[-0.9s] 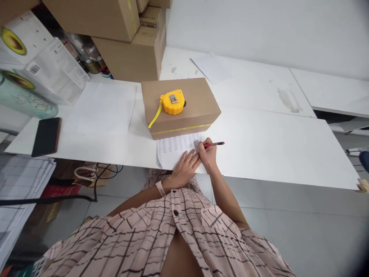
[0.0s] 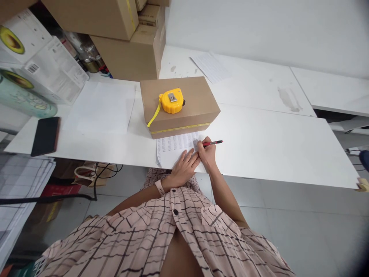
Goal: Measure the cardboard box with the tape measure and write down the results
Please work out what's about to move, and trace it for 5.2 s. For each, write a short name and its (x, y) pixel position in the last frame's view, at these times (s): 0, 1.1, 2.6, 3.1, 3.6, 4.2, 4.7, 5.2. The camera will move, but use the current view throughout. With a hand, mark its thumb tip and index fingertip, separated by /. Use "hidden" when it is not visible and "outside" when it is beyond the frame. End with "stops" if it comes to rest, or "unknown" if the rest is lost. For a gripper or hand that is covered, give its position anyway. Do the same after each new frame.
yellow tape measure: (172, 101) (172, 101) (184, 122) (152, 104) (116, 104) (122, 103) (129, 112) (192, 156)
red and black pen: (211, 143) (211, 143) (184, 150) stops
left hand: (195, 169)/(201, 156) (196, 170)/(201, 156) (195, 124)/(187, 105) (153, 102)/(147, 87) (116, 94)/(114, 92) (119, 90)/(119, 92) (131, 112)/(128, 101) (198, 158)/(194, 148)
right hand: (200, 142)/(202, 147) (201, 141)/(204, 147) (215, 116)/(202, 116) (223, 80)/(225, 80) (208, 88)/(211, 89) (200, 89)/(201, 94) (211, 78)/(211, 88) (168, 71)/(171, 78)

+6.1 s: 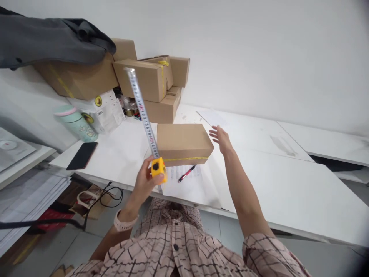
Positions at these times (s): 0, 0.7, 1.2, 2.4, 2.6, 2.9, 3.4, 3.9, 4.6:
brown cardboard box with yellow tape: (183, 144) (184, 138) (183, 138) (185, 142) (187, 145) (189, 142) (191, 139) stops
yellow tape measure: (158, 169) (159, 143) (188, 198) (149, 162) (155, 162) (161, 157) (171, 187) (178, 185) (186, 127)
red and black pen: (187, 173) (187, 173) (187, 173) (187, 173) (187, 173) (187, 173) (187, 173) (187, 173) (195, 177)
left hand: (164, 174)/(158, 159) (166, 143)/(159, 132) (191, 198)/(191, 188) (151, 163)/(146, 152) (157, 163)/(151, 152) (166, 158)/(160, 150) (172, 199)/(177, 178) (180, 197)/(182, 168) (190, 132)/(191, 123)
right hand: (217, 125)/(210, 127) (197, 119)/(196, 126) (199, 117)/(198, 126) (205, 125)/(207, 126) (214, 130)/(214, 130) (214, 142)/(215, 136) (254, 145)/(237, 135) (192, 179)/(185, 182) (193, 176)/(192, 175)

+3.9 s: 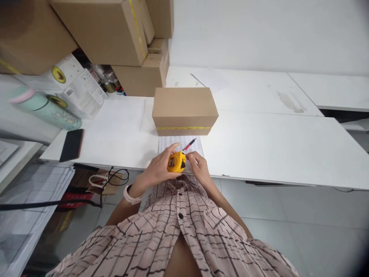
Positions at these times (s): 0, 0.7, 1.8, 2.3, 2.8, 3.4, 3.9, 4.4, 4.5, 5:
yellow tape measure: (176, 162) (178, 95) stops
red and black pen: (189, 145) (193, 151) (214, 149) (213, 146) (213, 146) (214, 146) stops
left hand: (180, 172)/(179, 143) (183, 101)/(183, 88) (195, 139)/(198, 138) (204, 173)/(205, 158) stops
right hand: (191, 154)/(184, 157) (192, 149)/(192, 148) (206, 144)/(207, 146) (204, 144)/(207, 149) stops

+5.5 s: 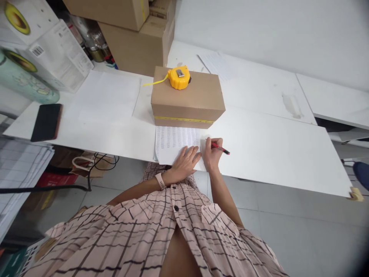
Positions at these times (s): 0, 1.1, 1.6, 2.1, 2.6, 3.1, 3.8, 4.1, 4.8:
yellow tape measure: (179, 78) (179, 78) (179, 78) (179, 78) (180, 70) (203, 124) (164, 92) (129, 79) (134, 81)
red and black pen: (219, 148) (190, 144) stops
right hand: (209, 139)/(209, 142) (161, 197)/(153, 178) (175, 159)/(180, 153) (198, 151)/(205, 132) (203, 141)/(204, 136) (221, 134)/(214, 127) (234, 95)/(231, 108) (231, 83)/(231, 88) (214, 87)/(214, 94)

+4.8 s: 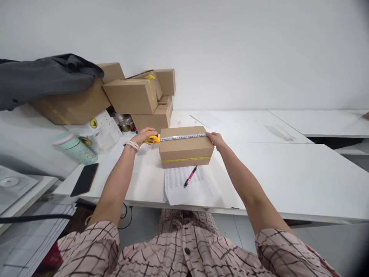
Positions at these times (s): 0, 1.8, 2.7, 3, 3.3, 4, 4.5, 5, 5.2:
brown cardboard box with yellow tape: (186, 147) (186, 147) (188, 142) (187, 138) (186, 137) (184, 136) (184, 136) (184, 148) (184, 144)
yellow tape measure: (152, 139) (189, 183) (163, 153) (192, 185) (193, 196) (192, 195) (192, 195) (181, 199) (182, 198)
left hand: (159, 133)/(156, 132) (191, 171)/(192, 173) (169, 144)/(162, 143) (198, 178)/(191, 175) (198, 187)/(192, 185) (199, 190)/(192, 187) (198, 190)/(193, 186) (186, 198)/(183, 189) (186, 198)/(183, 189)
right hand: (206, 133)/(207, 137) (195, 115)/(191, 120) (200, 123)/(199, 126) (199, 119)/(197, 126) (197, 116)/(196, 125) (190, 117)/(195, 125) (191, 116)/(196, 124) (192, 142)/(196, 139) (192, 147)/(194, 144)

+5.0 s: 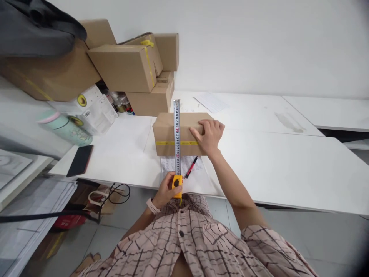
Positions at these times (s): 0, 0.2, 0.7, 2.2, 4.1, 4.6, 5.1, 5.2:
brown cardboard box with yellow tape: (183, 135) (183, 130) (183, 132) (183, 132) (228, 135) (213, 135) stops
yellow tape measure: (177, 186) (178, 186) (184, 183) (199, 123) (195, 124) stops
red and black pen: (191, 167) (191, 167) (191, 167) (221, 166) (263, 155) (249, 162) (250, 166) (250, 172)
printed paper sheets: (186, 173) (186, 173) (186, 173) (186, 173) (186, 173) (186, 173) (186, 173) (216, 171)
left hand: (182, 187)/(180, 177) (182, 186)/(180, 177) (192, 191)/(182, 163) (200, 133)/(193, 117) unknown
right hand: (192, 128)/(198, 125) (192, 134)/(194, 130) (227, 136)/(215, 145) (219, 172)/(216, 166) (268, 145)/(255, 137) (251, 151)/(239, 139) (250, 156)/(240, 150) (248, 163)/(242, 157)

